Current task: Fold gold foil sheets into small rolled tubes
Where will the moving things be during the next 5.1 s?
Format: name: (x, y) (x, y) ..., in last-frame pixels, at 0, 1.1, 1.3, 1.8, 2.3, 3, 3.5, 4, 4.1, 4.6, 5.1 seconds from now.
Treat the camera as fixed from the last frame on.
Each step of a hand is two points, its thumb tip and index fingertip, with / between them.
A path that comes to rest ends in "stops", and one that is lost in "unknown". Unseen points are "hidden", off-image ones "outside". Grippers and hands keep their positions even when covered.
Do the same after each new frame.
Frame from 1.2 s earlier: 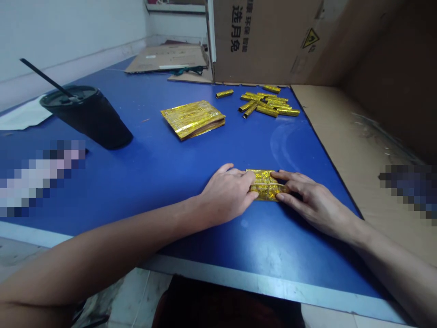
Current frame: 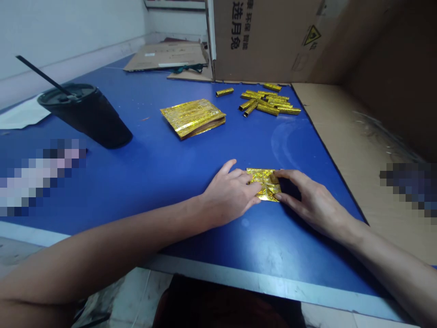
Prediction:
left hand: (259, 199)/(256, 190) (244, 225)/(259, 195) (242, 227)/(261, 197) (244, 231)/(263, 199) (257, 248)/(269, 205) (259, 254)/(270, 206) (257, 250)/(269, 204) (253, 247)/(263, 203) (254, 247)/(263, 203) (261, 251)/(264, 204) (254, 241)/(263, 200)
right hand: (279, 193)/(273, 177) (279, 194)/(269, 184) (279, 195)/(270, 184) (281, 197)/(271, 180) (285, 187)/(274, 170) (280, 203)/(270, 187) (275, 207)/(272, 184) (280, 206)/(271, 188) (279, 211)/(269, 192) (279, 209)/(271, 184) (281, 209)/(271, 184)

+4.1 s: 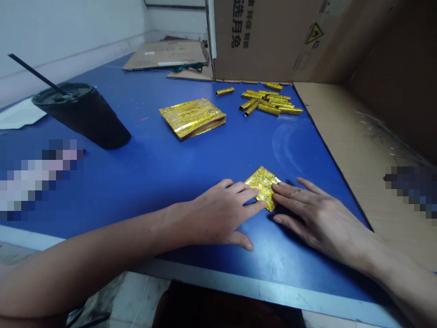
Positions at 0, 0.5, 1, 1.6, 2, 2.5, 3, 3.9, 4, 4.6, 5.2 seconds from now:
left hand: (254, 252)/(264, 206) (261, 256)/(265, 206) (255, 245)/(263, 203) (256, 250)/(263, 205) (266, 252)/(269, 196) (263, 270)/(265, 199) (263, 272)/(265, 199) (265, 271)/(267, 199) (265, 270)/(266, 199) (265, 273)/(268, 202) (279, 263)/(281, 202)
right hand: (280, 214)/(270, 195) (280, 212)/(272, 186) (282, 212)/(272, 186) (270, 230)/(263, 181) (269, 222)/(265, 179) (271, 220)/(266, 177) (257, 221)/(247, 178) (252, 158)/(254, 145) (255, 153)/(255, 144) unknown

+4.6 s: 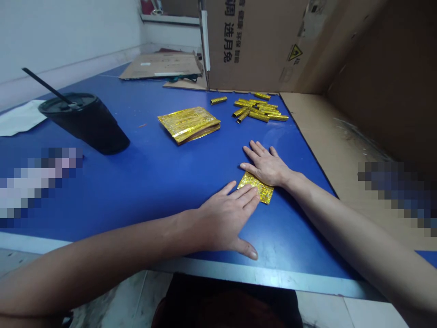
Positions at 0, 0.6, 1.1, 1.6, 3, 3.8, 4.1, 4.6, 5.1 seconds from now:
left hand: (260, 262)/(260, 199) (272, 253)/(272, 199) (276, 271)/(274, 200) unknown

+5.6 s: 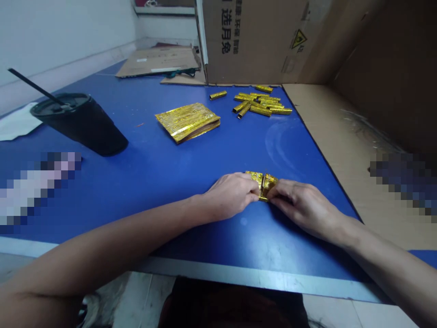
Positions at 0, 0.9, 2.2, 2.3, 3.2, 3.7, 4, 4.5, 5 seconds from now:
left hand: (257, 196)/(255, 199) (253, 190)/(250, 187) (261, 235)/(257, 200) (262, 237)/(258, 199) (261, 237)/(261, 198) (261, 237)/(263, 195) (262, 229)/(261, 198) (258, 205)/(259, 200) (257, 191)/(264, 191)
right hand: (275, 198)/(268, 202) (273, 195)/(271, 198) (275, 209)/(269, 207) (274, 208)/(268, 206) (273, 219)/(260, 196) (272, 217)/(260, 193) (271, 207)/(258, 191) (272, 199)/(266, 201) (277, 194)/(264, 193)

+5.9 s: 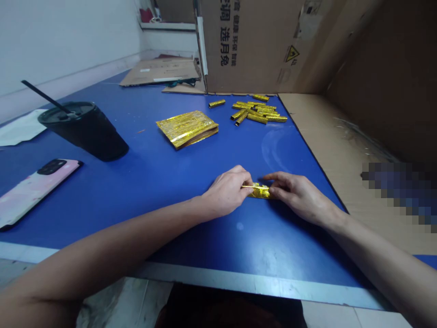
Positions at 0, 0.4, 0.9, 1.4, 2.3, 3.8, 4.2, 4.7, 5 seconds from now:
small folded gold foil sheet: (257, 190) (256, 194) (259, 212) (261, 217) (256, 230) (270, 244) (269, 236) (263, 214) (259, 195)
left hand: (251, 187)/(252, 189) (254, 190)/(253, 189) (254, 201)/(255, 201) (253, 210)/(251, 210) (260, 223)/(256, 219) (269, 226)/(264, 226) (283, 231)/(267, 227) (263, 209)/(261, 210) (257, 193)/(255, 193)
right hand: (272, 187)/(261, 182) (271, 189)/(265, 193) (269, 197)/(266, 204) (269, 201)/(266, 208) (270, 212)/(265, 219) (272, 218)/(272, 219) (270, 214)/(271, 212) (272, 196)/(266, 191) (266, 205)/(267, 225)

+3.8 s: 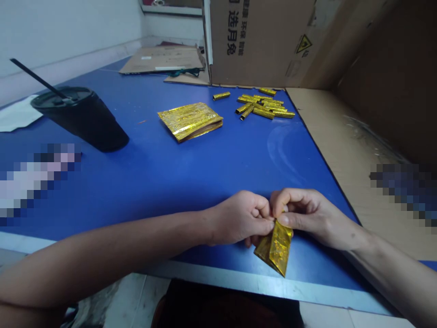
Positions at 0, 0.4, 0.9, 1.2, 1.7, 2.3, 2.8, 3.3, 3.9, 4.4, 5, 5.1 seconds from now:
small folded gold foil sheet: (275, 245) (274, 236) (268, 213) (265, 194) (261, 187) (259, 183) (263, 188) (270, 202) (258, 203) (261, 187) (262, 183) (262, 183)
left hand: (274, 226)/(269, 226) (291, 232)/(273, 227) (268, 208)/(266, 209) (263, 192)/(260, 191) (259, 185)/(256, 186) (256, 183)/(253, 182) (263, 189)/(257, 188) (269, 204)/(263, 200) (259, 202)/(259, 199) (262, 183)/(257, 178) (258, 181)/(257, 175) (258, 182)/(256, 176)
right hand: (279, 219)/(278, 219) (276, 214)/(277, 212) (279, 195)/(272, 189) (272, 205)/(272, 225) (266, 210)/(268, 215) (270, 198)/(271, 217) (268, 201)/(272, 220) (270, 201)/(277, 221) (271, 200)/(281, 211) (273, 188)/(276, 201) (273, 185)/(274, 195) (273, 185)/(274, 194)

